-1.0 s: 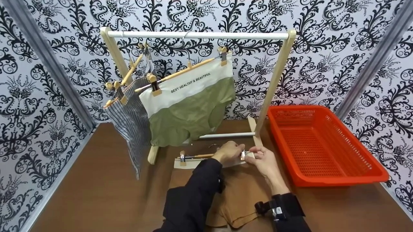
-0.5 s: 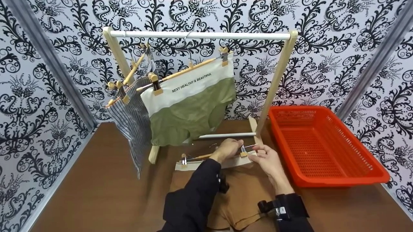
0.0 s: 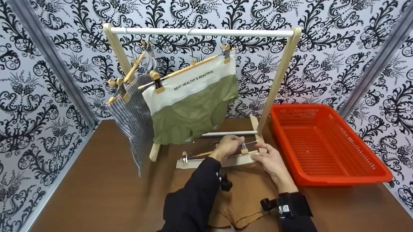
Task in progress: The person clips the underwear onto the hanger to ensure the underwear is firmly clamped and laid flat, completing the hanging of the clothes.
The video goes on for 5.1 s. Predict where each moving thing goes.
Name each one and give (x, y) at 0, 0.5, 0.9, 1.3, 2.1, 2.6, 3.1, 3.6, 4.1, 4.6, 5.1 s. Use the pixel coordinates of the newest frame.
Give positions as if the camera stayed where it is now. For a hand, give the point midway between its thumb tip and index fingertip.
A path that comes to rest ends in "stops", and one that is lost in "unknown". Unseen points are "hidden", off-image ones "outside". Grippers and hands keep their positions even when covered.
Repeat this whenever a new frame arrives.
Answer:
wooden clip hanger: (216, 152) (215, 152) (216, 153) (216, 153) (215, 155) (217, 155) (218, 155) (219, 155) (219, 155) (222, 158) (234, 151)
brown underwear with cream waistband: (234, 190) (233, 190) (233, 190) (233, 191) (231, 190) (224, 191) (224, 191) (224, 191) (224, 191) (230, 196) (242, 192)
left hand: (245, 142) (245, 141) (245, 143) (246, 144) (246, 148) (234, 144) (217, 158) (218, 162) (216, 159) (220, 164) (232, 153)
right hand: (254, 153) (253, 151) (256, 149) (257, 147) (256, 146) (247, 151) (241, 160) (240, 167) (239, 167) (258, 151) (275, 145)

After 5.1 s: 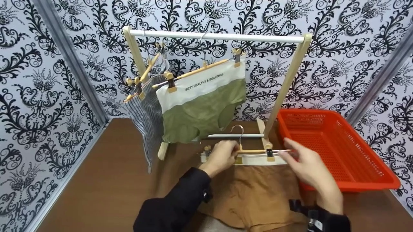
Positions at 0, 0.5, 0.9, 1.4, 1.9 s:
wooden clip hanger: (241, 152) (266, 137) (281, 121) (276, 111) (281, 77)
brown underwear with cream waistband: (248, 192) (268, 176) (284, 167) (268, 159) (275, 132)
left hand: (239, 155) (263, 138) (278, 119) (272, 95) (278, 68)
right hand: (282, 148) (291, 151) (299, 137) (285, 127) (286, 96)

